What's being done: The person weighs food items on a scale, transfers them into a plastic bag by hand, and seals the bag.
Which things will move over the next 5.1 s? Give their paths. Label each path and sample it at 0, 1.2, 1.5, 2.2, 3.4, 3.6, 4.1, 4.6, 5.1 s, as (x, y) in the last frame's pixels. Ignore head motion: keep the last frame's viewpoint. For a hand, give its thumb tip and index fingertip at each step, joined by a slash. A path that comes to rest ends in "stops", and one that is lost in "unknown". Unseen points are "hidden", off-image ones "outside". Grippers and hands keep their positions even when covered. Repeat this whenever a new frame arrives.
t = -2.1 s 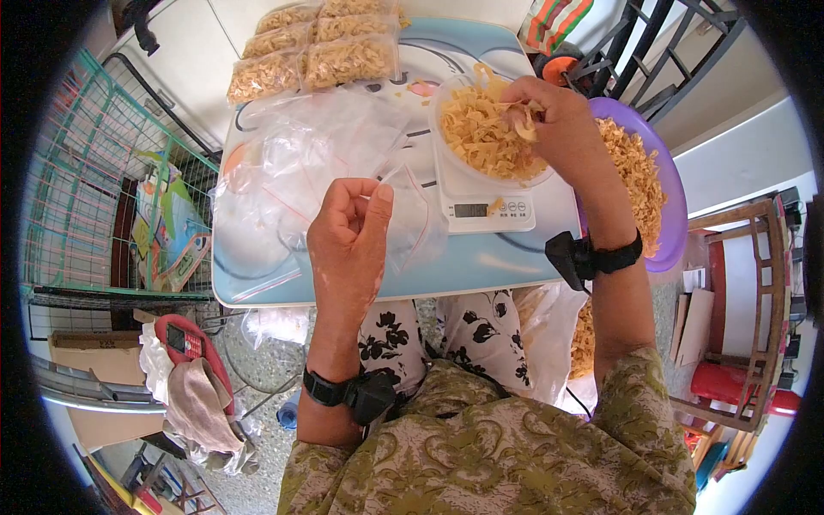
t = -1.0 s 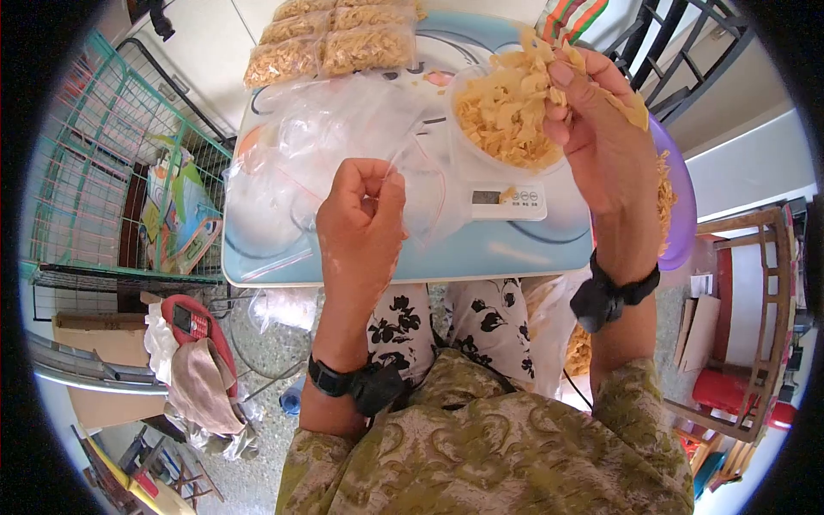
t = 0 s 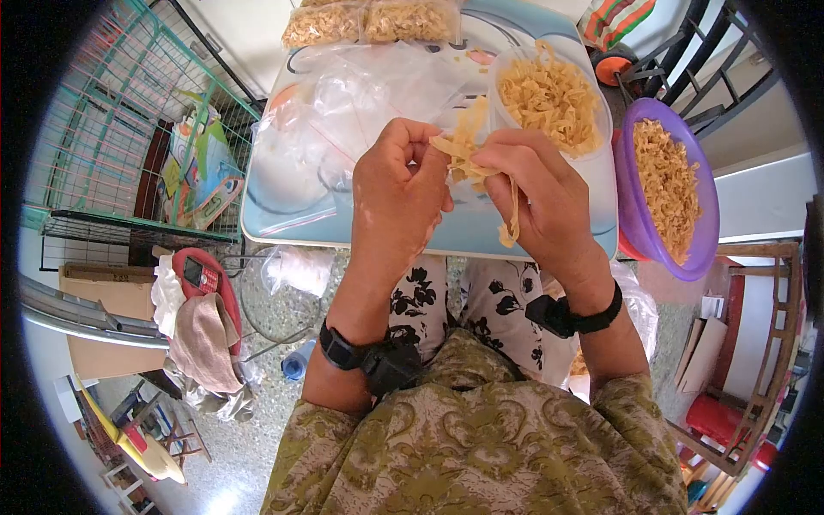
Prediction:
clear zip bag with red seal line: (466, 196) (449, 197) (446, 199) (436, 190) (425, 186) (417, 192) (414, 178) (420, 171) (415, 164)
handful of dried yellow strips: (469, 154) (458, 184) (456, 187) (445, 184) (426, 180) (421, 193) (414, 175) (413, 180) hidden
left hand: (445, 139)/(442, 140) (433, 157)/(431, 146) (427, 163)/(427, 151) (421, 152)/(421, 144) (406, 152)/(406, 141) (406, 151)/(409, 136) (372, 131)/(376, 113) (362, 130)/(361, 111) (359, 124)/(349, 104)
right hand: (491, 174)/(486, 154) (459, 189)/(448, 176) (456, 199)/(449, 177) (454, 191)/(462, 180) (455, 172)/(447, 149) (449, 194)/(428, 177) (481, 190)/(454, 155) (484, 213)/(474, 191) (488, 204)/(468, 189)

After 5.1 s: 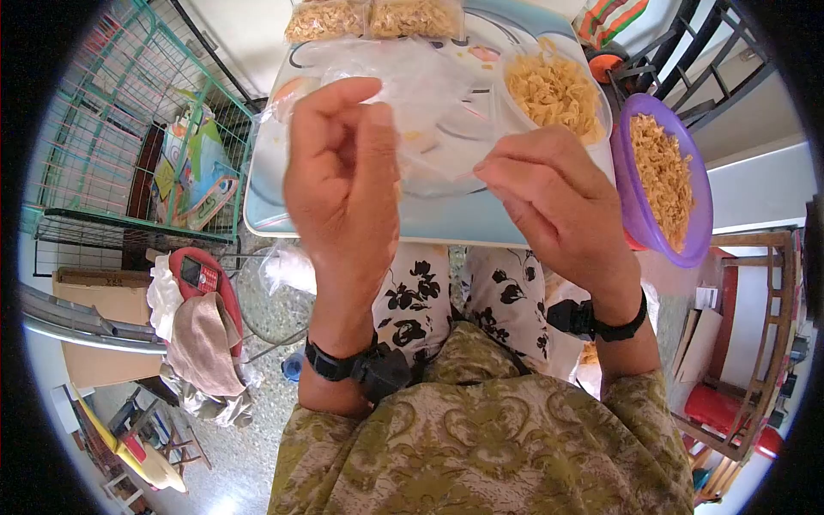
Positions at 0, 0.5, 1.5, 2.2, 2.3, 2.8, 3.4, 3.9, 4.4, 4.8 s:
clear zip bag with red seal line: (438, 148) (470, 147) (486, 164) (482, 164) (485, 166) (484, 163) (479, 164) (485, 167) stops
single curled yellow strip: hidden (554, 44) (554, 44) (554, 44) (554, 44) (554, 44) (542, 42) (580, 28) hidden hidden
left hand: (383, 107)/(371, 88) (419, 108)/(416, 98) (454, 131)/(449, 121) (454, 132)/(449, 125) (452, 132)/(447, 125) (451, 129)/(448, 123) (447, 132)/(442, 125) (453, 134)/(448, 127) stops
right hand: (506, 189)/(491, 173) (594, 210)/(595, 199) (540, 176)/(554, 173) (518, 188)/(524, 161) (554, 177)/(562, 150) (600, 69)/(595, 46) (541, 42)/(550, 48) (612, 31)/(604, 34) (568, 99)/(577, 52) (559, 109)/(560, 67)

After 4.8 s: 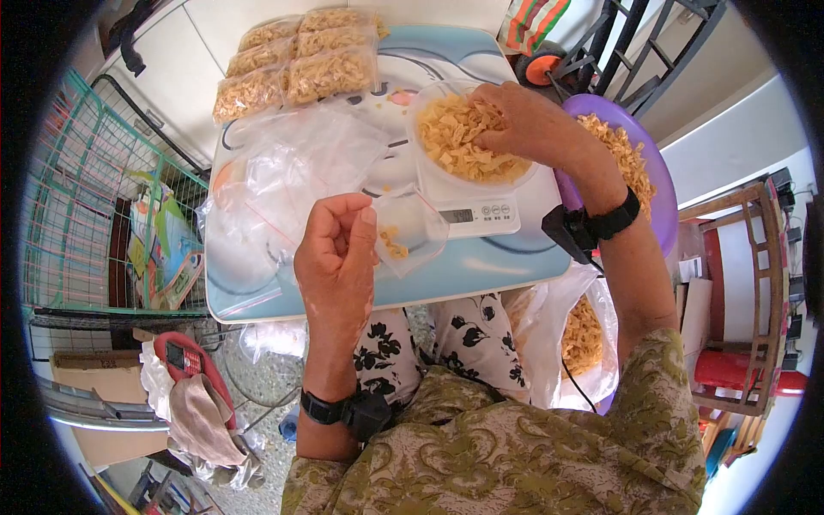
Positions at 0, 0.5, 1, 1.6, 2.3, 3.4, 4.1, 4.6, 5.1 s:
handful of dried yellow strips: hidden hidden hidden hidden (510, 90) (501, 127) (532, 86) (482, 144) (406, 227)
right hand: (482, 143)/(477, 97) (491, 121)/(490, 102) (501, 91)/(510, 72) (507, 161)/(491, 96) (515, 95)/(516, 85) (507, 141)/(495, 120) (555, 89)/(540, 71) (518, 139)/(488, 102) (418, 236)/(410, 209)

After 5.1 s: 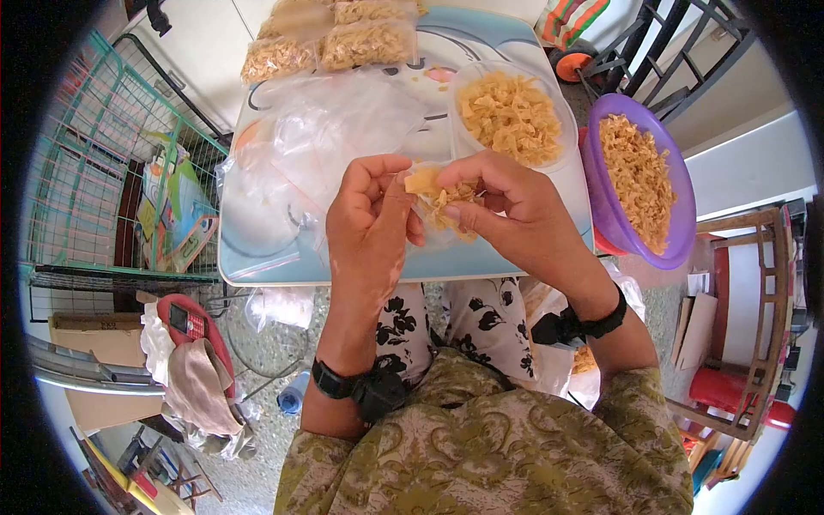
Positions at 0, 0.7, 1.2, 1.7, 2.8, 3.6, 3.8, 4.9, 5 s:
clear zip bag with red seal line: (438, 216) (440, 219) (438, 230) (434, 239) (435, 181) (440, 182) (440, 191) (443, 184) (443, 184)
handful of dried yellow strips: (444, 197) (441, 212) (440, 220) (431, 244) (430, 193) (437, 196) (437, 204) (440, 197) (440, 197)
handful of dried yellow strips: hidden hidden hidden hidden hidden (530, 90) (540, 86) (570, 63) (570, 63)
left hand: (409, 172)/(407, 161) (413, 175)/(418, 164) (415, 189)/(418, 174) (417, 182)/(417, 167) (387, 164)/(384, 153) (395, 170)/(391, 159) (395, 177)/(392, 166) (398, 172)/(395, 159) (399, 171)/(395, 158)
right hand: (456, 208)/(450, 179) (452, 192)/(459, 183) (465, 204)/(450, 195) (448, 226)/(447, 220) (499, 106)/(500, 69) (542, 92)/(543, 73) (555, 89)/(554, 75) (604, 72)/(591, 61) (606, 71)/(593, 59)

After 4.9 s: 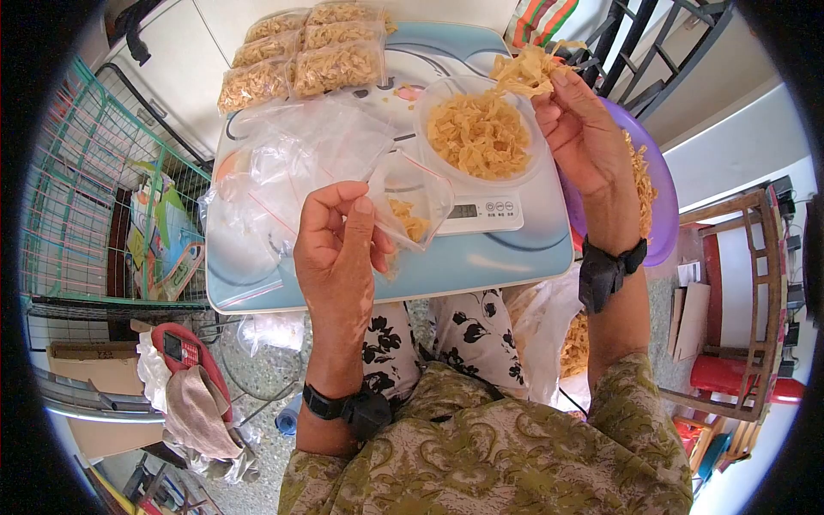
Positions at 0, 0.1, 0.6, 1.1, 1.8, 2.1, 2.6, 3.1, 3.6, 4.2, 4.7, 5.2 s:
clear zip bag with red seal line: (409, 206) (409, 206) (408, 205) (398, 215) (399, 226) (389, 221) (383, 238) (387, 220) (393, 219) stops
handful of dried yellow strips: (530, 72) (530, 72) (496, 107) (402, 200) (401, 217) (385, 215) hidden hidden hidden hidden hidden hidden
handful of dried yellow strips: hidden hidden hidden hidden hidden hidden hidden hidden hidden (498, 131) (504, 109) (509, 107)
left hand: (366, 198)/(362, 185) (366, 197)/(363, 184) (368, 191)/(365, 181) (363, 192)/(362, 182) (376, 200)/(374, 186) (354, 200)/(353, 186) (367, 208)/(365, 197) (343, 198)/(343, 189) (351, 197)/(353, 185) stops
right hand: (566, 77)/(552, 68) (567, 76)/(553, 66) (545, 102)/(516, 82) (428, 203)/(420, 178) (421, 220)/(416, 207) (428, 259)/(409, 220) (404, 271)/(390, 245) (518, 164)/(512, 148) (492, 170)/(471, 142) (507, 129)/(502, 116) (508, 112)/(508, 98) (504, 145)/(497, 93)

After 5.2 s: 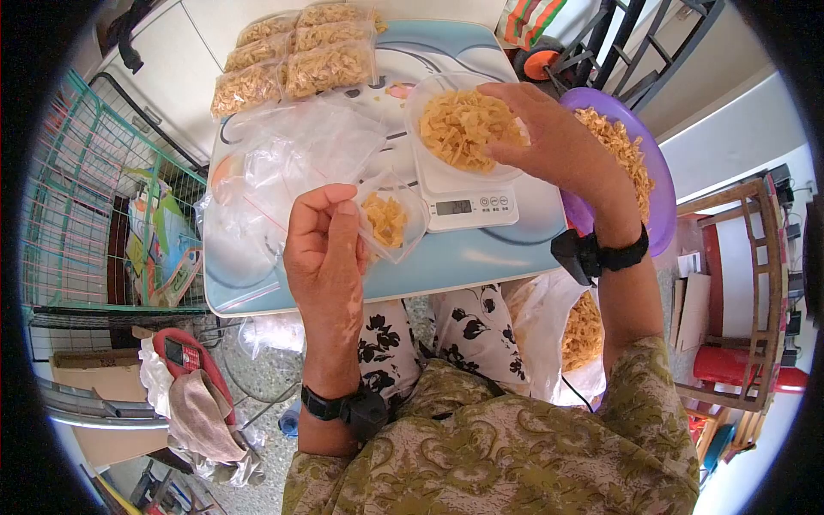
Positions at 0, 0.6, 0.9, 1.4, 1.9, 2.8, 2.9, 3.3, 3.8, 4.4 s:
clear zip bag with red seal line: (389, 219) (388, 219) (391, 218) (389, 214) (376, 226) (392, 242) (389, 234) (387, 249) (387, 228) (397, 218)
handful of dried yellow strips: (501, 102) (507, 100) (524, 71) (469, 111) (378, 220) (387, 227) (388, 228) hidden hidden hidden
left hand: (350, 198)/(349, 189) (351, 197)/(350, 188) (354, 198)/(353, 188) (347, 195)/(345, 183) (339, 200)/(336, 184) (371, 203)/(366, 188) (353, 200)/(349, 186) (364, 199)/(360, 188) (350, 201)/(351, 189) (342, 204)/(345, 191)
right hand: (497, 140)/(489, 88) (506, 97)/(502, 81) (531, 66)/(524, 54) (479, 116)/(477, 91) (400, 223)/(381, 205) (393, 225)/(402, 217) (402, 219)/(404, 204) (414, 291)/(385, 247) (415, 268)/(403, 250) (521, 134)/(529, 111)

